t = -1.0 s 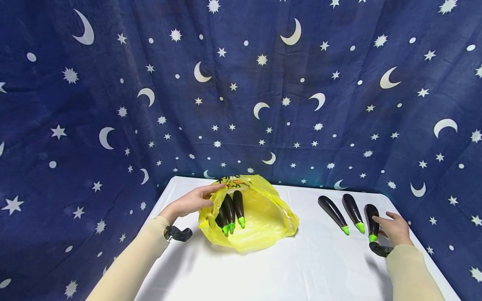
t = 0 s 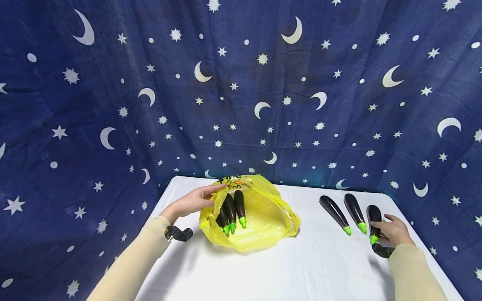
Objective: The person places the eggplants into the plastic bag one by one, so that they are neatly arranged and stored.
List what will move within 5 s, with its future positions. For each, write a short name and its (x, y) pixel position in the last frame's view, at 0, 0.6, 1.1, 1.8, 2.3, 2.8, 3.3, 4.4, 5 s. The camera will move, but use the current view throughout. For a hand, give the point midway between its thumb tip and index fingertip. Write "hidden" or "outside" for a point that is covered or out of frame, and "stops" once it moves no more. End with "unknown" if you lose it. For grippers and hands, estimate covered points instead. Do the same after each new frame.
dark purple eggplant with green stem: (374, 223) (379, 224) (374, 212) (352, 206) (332, 200) (316, 199) (300, 201) (259, 219) (247, 214)
right hand: (385, 222) (390, 222) (384, 212) (361, 201) (340, 196) (324, 194) (306, 196) (262, 213) (251, 208)

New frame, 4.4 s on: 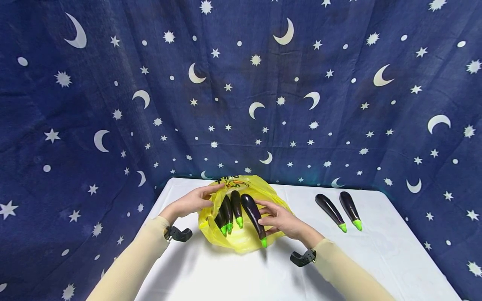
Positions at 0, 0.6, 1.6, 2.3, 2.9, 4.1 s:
dark purple eggplant with green stem: (255, 218) (243, 214) (246, 205) stops
right hand: (258, 212) (247, 208) (249, 199) (248, 200) (248, 201) (246, 213)

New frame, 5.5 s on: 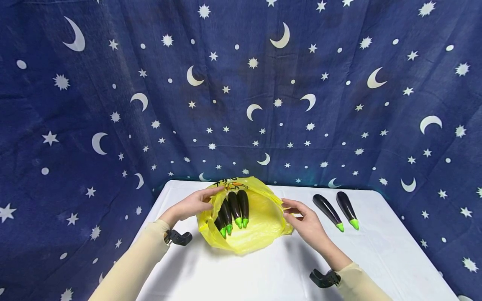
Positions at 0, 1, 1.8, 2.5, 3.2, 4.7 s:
right hand: (284, 208) (327, 202) (331, 205) (332, 207) (332, 208) (327, 209)

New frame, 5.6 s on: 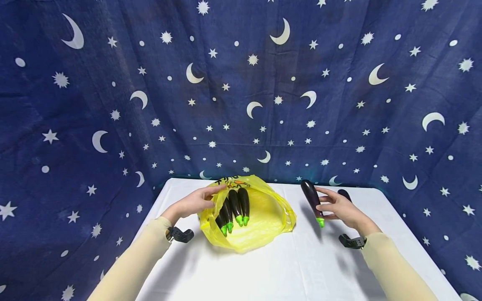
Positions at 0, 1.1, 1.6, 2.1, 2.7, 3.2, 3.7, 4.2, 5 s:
dark purple eggplant with green stem: (313, 201) (287, 205) (275, 211) (266, 213) (255, 211) (252, 208) (251, 205) stops
right hand: (318, 198) (293, 202) (280, 208) (270, 210) (258, 208) (255, 205) (254, 199) stops

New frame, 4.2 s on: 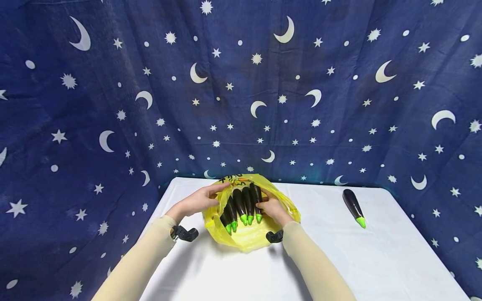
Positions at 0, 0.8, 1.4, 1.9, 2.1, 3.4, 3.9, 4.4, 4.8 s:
right hand: (259, 198) (260, 198) (261, 197) (260, 204) (260, 207) (305, 206) (327, 204) (345, 205) (355, 204)

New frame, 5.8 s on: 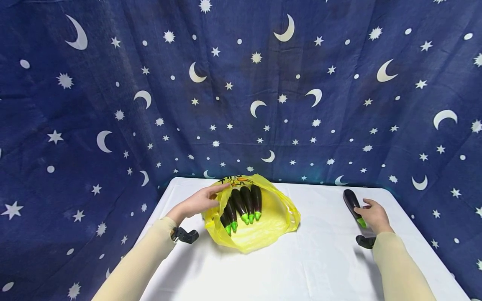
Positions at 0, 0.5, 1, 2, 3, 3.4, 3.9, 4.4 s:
dark purple eggplant with green stem: (354, 207) (354, 207) (350, 212) (350, 214) (339, 210) (329, 205) (316, 200) (306, 196)
right hand: (366, 205) (365, 209) (359, 214) (356, 213) (346, 207) (334, 203) (322, 198) (313, 194)

